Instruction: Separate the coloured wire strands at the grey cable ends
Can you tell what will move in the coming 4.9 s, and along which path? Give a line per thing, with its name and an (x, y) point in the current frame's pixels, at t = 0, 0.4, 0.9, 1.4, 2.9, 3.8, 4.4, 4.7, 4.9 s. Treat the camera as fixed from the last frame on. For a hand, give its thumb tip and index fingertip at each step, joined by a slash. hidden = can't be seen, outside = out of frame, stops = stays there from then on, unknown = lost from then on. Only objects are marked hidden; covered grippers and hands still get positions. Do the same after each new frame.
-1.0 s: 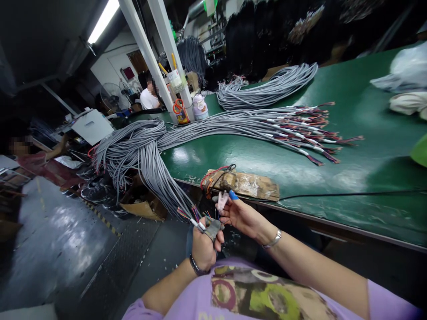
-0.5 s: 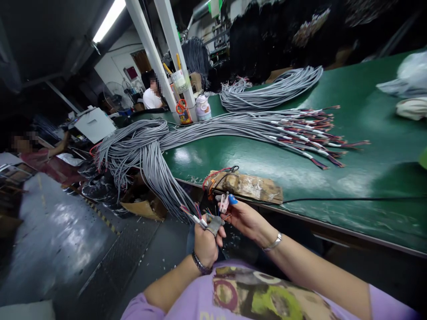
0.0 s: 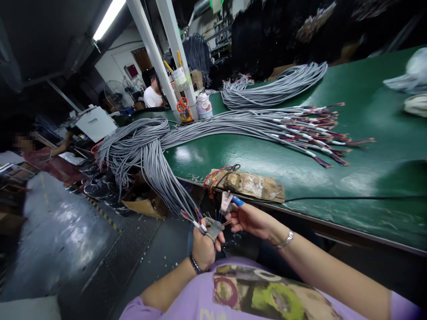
grey cable ends with coloured wire strands: (206, 228) (218, 234) (208, 226) (203, 228) (206, 229) (210, 218) (208, 226) (207, 219) (207, 218)
left hand: (219, 221)/(220, 227) (236, 235)/(231, 243) (222, 220)/(222, 231) (216, 222)/(218, 230) (221, 226)/(221, 235) (223, 215)/(225, 224) (224, 223)/(225, 231) (221, 216)/(224, 225) (221, 215)/(225, 224)
right hand: (231, 199)/(226, 212) (225, 226)/(231, 230) (225, 222)/(228, 224) (216, 219)/(220, 222) (221, 217)/(223, 219) (229, 194)/(223, 201) stops

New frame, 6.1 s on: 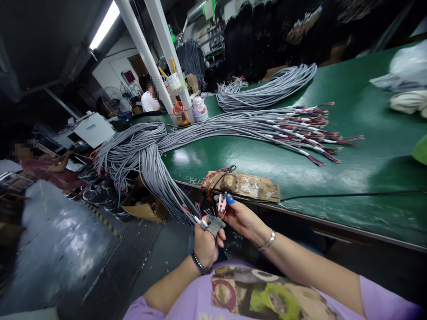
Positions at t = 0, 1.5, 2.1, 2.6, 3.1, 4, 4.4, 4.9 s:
grey cable ends with coloured wire strands: (206, 224) (201, 227) (227, 243) (231, 252) (187, 259) (210, 238) (205, 236) (208, 240)
left hand: (219, 218)/(221, 226) (211, 218)/(216, 222) (243, 249)/(245, 244) unknown
right hand: (225, 196)/(220, 200) (235, 198)/(233, 207) (243, 241)/(236, 232) (241, 263)/(233, 259) (261, 231)/(251, 219) (226, 252)/(224, 240) (229, 245)/(231, 244) (220, 235)/(225, 236)

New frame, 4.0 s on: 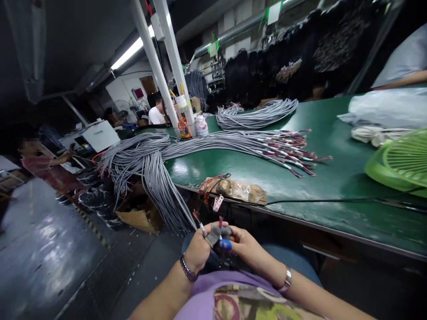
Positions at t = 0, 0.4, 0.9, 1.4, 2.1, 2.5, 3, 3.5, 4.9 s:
left hand: (221, 229)/(227, 224) (217, 229)/(224, 224) (218, 231)/(217, 240) (219, 229)/(218, 239) (218, 227)/(217, 236) (218, 228)/(216, 237) (216, 227)/(215, 237) (213, 226)/(212, 235) (212, 226)/(212, 236)
right hand: (220, 243)/(218, 236) (222, 238)/(224, 240) (215, 229)/(219, 232) (218, 225)/(221, 231) (213, 221)/(214, 225) (216, 218)/(218, 223) (219, 217)/(222, 224) (216, 224)/(218, 228) (216, 222)/(220, 229)

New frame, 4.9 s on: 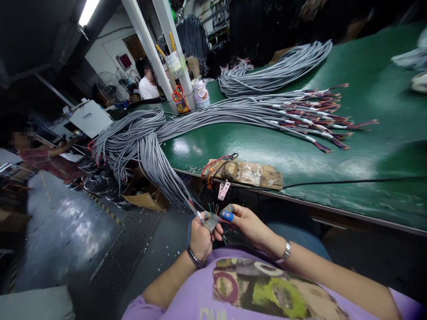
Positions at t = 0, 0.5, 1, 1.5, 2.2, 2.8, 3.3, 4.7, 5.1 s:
right hand: (222, 212)/(225, 218) (218, 214)/(222, 217) (221, 214)/(221, 208) (221, 214)/(223, 209) (221, 215)/(222, 216) (223, 213)/(223, 206) (223, 213)/(225, 207) (223, 213)/(226, 218) (222, 212)/(223, 216)

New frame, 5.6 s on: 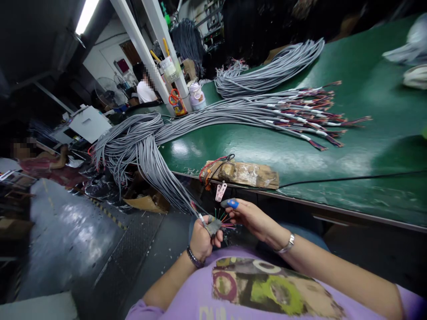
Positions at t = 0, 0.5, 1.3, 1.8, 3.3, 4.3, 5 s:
grey cable ends with coloured wire strands: (204, 220) (206, 221) (201, 210) (202, 209) (200, 217) (201, 218) (201, 214)
left hand: (221, 219)/(219, 228) (223, 220)/(221, 230) (215, 210)/(214, 216) (218, 210)/(217, 216) (217, 212)/(218, 220) (216, 212)/(216, 220) (215, 207)/(217, 215)
right hand: (227, 203)/(228, 208) (220, 211)/(225, 217) (224, 183)/(216, 191) (225, 183)/(217, 190) (224, 185)/(218, 190) (226, 183)/(218, 190) (223, 185)/(220, 190)

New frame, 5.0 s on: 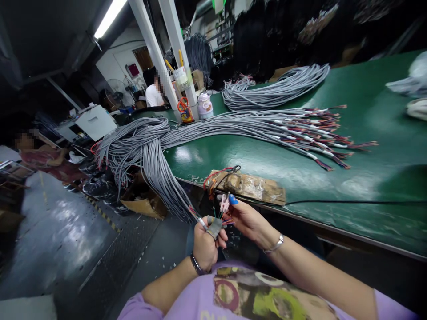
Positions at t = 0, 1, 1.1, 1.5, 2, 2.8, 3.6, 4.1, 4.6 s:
grey cable ends with coloured wire strands: (204, 224) (202, 227) (202, 226) (204, 223) (204, 227) (204, 222) (204, 231) (210, 234) (204, 227)
left hand: (220, 219)/(220, 227) (218, 222)/(219, 230) (217, 220)/(218, 228) (220, 218)/(220, 226) (218, 220)/(219, 229) (218, 216)/(219, 225) (218, 223)/(218, 232) (228, 231)/(227, 241) (218, 222)/(220, 229)
right hand: (229, 196)/(225, 200) (229, 196)/(224, 200) (229, 197)/(224, 200) (231, 194)/(223, 203) (232, 195)/(224, 200) (229, 194)/(225, 201) (228, 215)/(224, 221) (224, 227)/(227, 230) (232, 198)/(226, 207)

